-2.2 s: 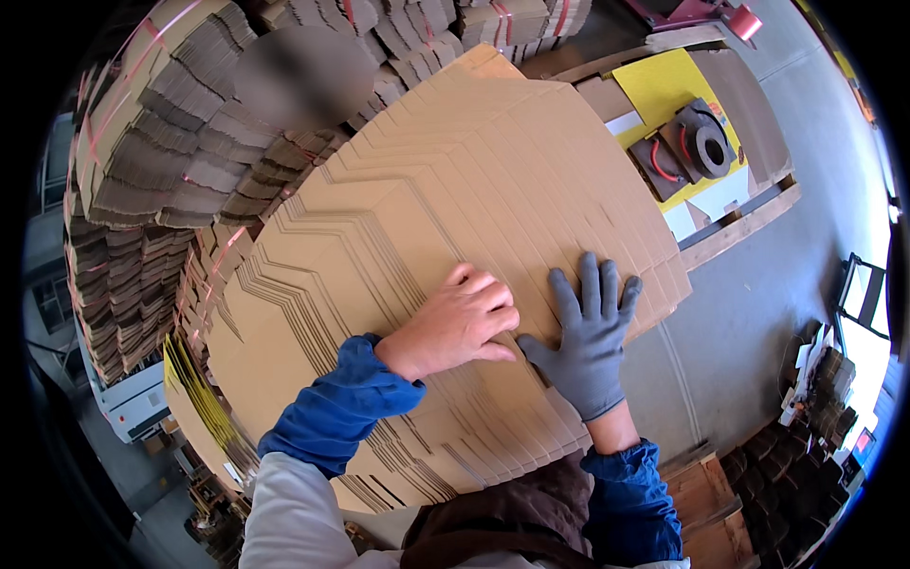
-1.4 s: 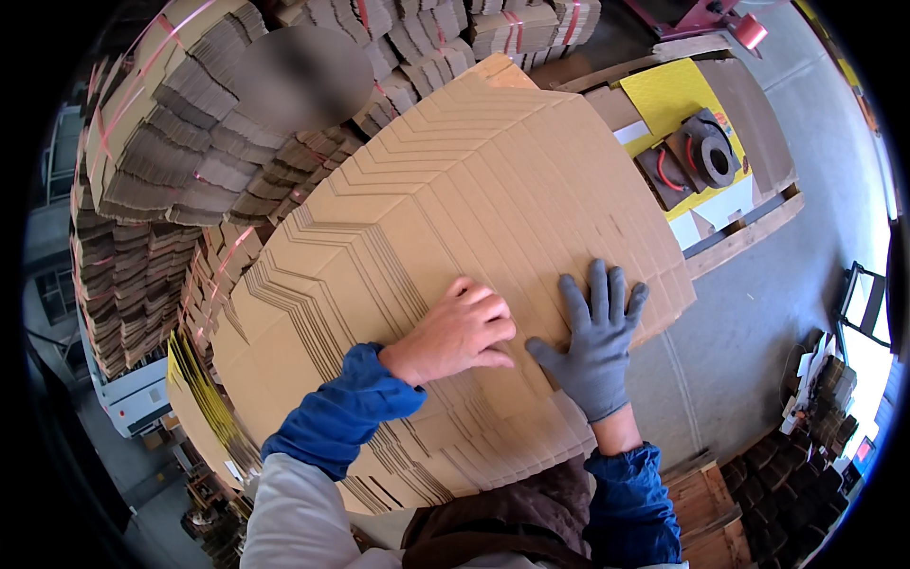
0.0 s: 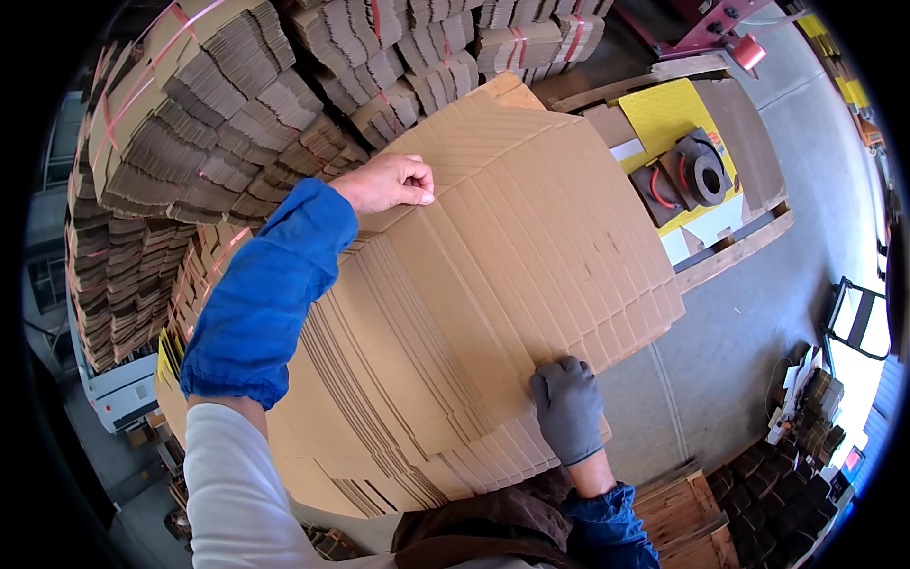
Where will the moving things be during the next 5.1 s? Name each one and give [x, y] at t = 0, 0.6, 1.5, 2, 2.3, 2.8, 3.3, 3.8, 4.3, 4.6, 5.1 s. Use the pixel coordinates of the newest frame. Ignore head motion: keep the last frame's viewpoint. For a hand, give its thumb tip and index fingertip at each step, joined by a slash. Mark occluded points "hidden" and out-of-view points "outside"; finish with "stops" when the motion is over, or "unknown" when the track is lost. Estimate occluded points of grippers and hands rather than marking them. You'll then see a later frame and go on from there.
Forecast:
fanned stack of flat brown cardboard box blanks: [438, 294] [438, 295] [440, 292] [441, 293] [440, 292] [441, 287] [409, 325] [397, 313] [423, 294] [423, 293] [432, 292]
left hand: [429, 203]/[419, 200] [431, 200]/[419, 198] [438, 215]/[431, 207] [480, 342]/[484, 326] [483, 344]/[485, 324] [495, 353]/[492, 325] [520, 355]/[512, 326] [508, 358]/[501, 332] [491, 362]/[474, 341] [488, 362]/[474, 340] [482, 357]/[478, 333]
right hand: [537, 378]/[542, 375] [537, 377]/[541, 376] [514, 348]/[541, 347] [518, 347]/[543, 345] [516, 345]/[542, 344] [520, 345]/[545, 345] [539, 343]/[568, 338] [533, 346]/[564, 343] [516, 352]/[550, 345] stops

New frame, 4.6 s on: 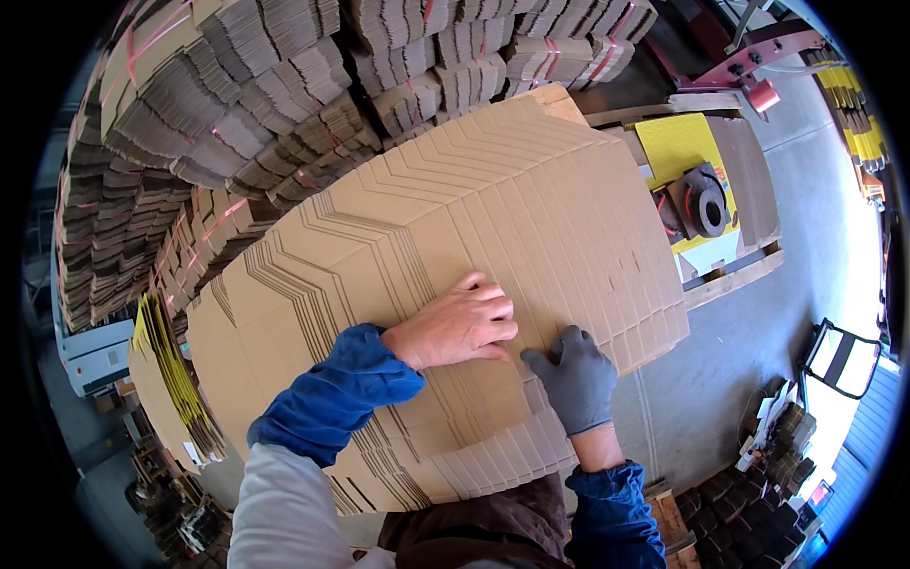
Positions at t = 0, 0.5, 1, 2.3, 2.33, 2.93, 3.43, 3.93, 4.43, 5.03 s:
fanned stack of flat brown cardboard box blanks: [442, 287] [452, 288] [446, 294] [449, 296] [448, 296] [450, 297] [451, 301] [451, 302] [454, 302] [439, 297]
left hand: [503, 364]/[492, 340] [498, 358]/[497, 333] [476, 386]/[492, 357] [472, 372]/[451, 349] [474, 370]/[451, 348] [487, 354]/[475, 338] [465, 365]/[467, 351] [472, 373]/[473, 352] [471, 376]/[472, 355] [483, 377]/[476, 357]
right hand: [527, 355]/[561, 352] [526, 354]/[560, 350] [515, 364]/[535, 365] [488, 382]/[503, 378] [488, 382]/[503, 378] [497, 377]/[508, 378] [496, 376]/[511, 375] stops

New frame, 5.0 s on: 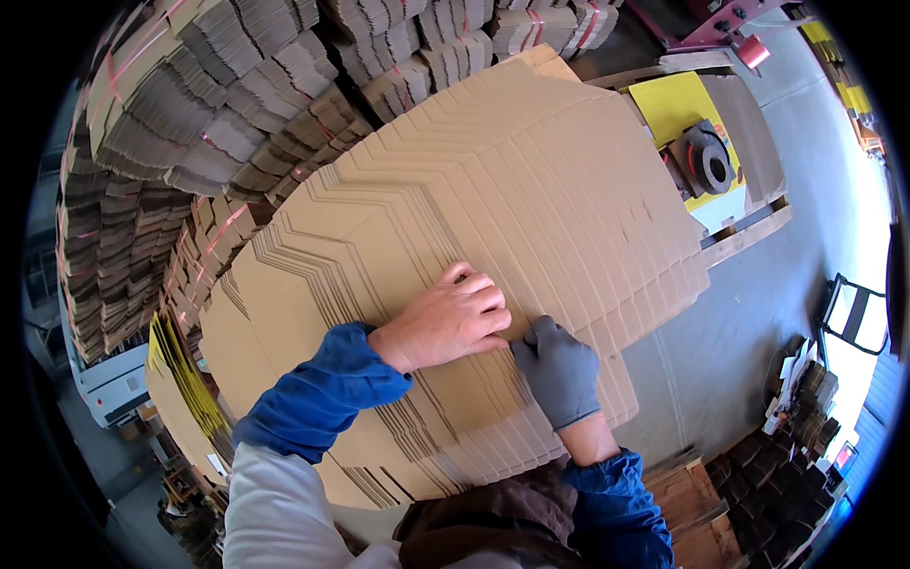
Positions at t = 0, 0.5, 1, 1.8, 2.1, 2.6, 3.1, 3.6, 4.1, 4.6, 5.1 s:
left hand: [502, 348]/[492, 328] [488, 356]/[475, 336] [412, 192]/[415, 181] [413, 193]/[402, 189] [413, 192]/[403, 188] [418, 188]/[409, 186] stops
right hand: [516, 343]/[534, 341] [513, 346]/[536, 344] [521, 375]/[531, 371] [519, 375]/[525, 372] [521, 373]/[527, 370] [524, 368]/[530, 368] [525, 379]/[534, 375] stops

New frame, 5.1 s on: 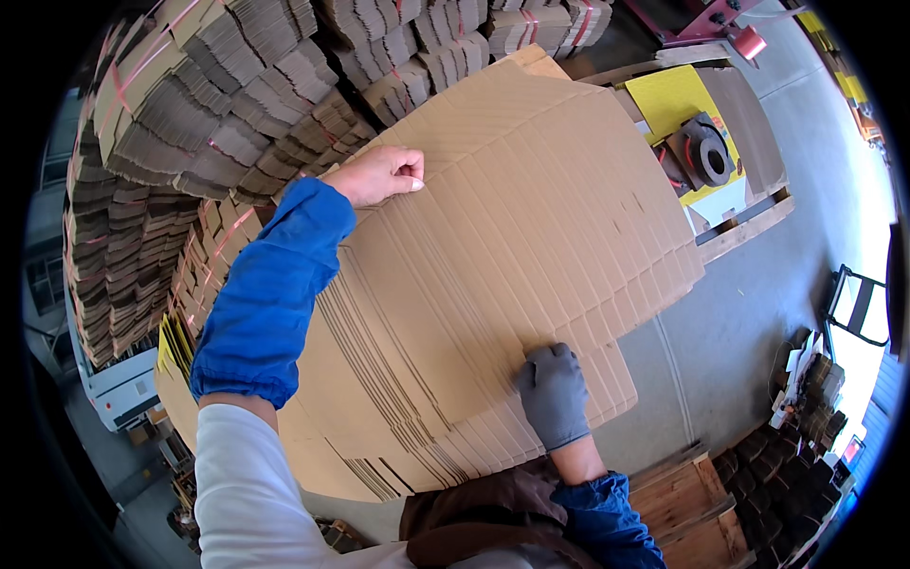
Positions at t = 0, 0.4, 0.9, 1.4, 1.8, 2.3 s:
left hand: [419, 189]/[411, 185] [419, 183]/[410, 175] [465, 322]/[459, 308] [471, 330]/[468, 305] [477, 335]/[469, 310] [471, 341]/[463, 315]
right hand: [528, 366]/[531, 362] [525, 357]/[541, 357] [496, 330]/[520, 335] [497, 330]/[524, 337] stops

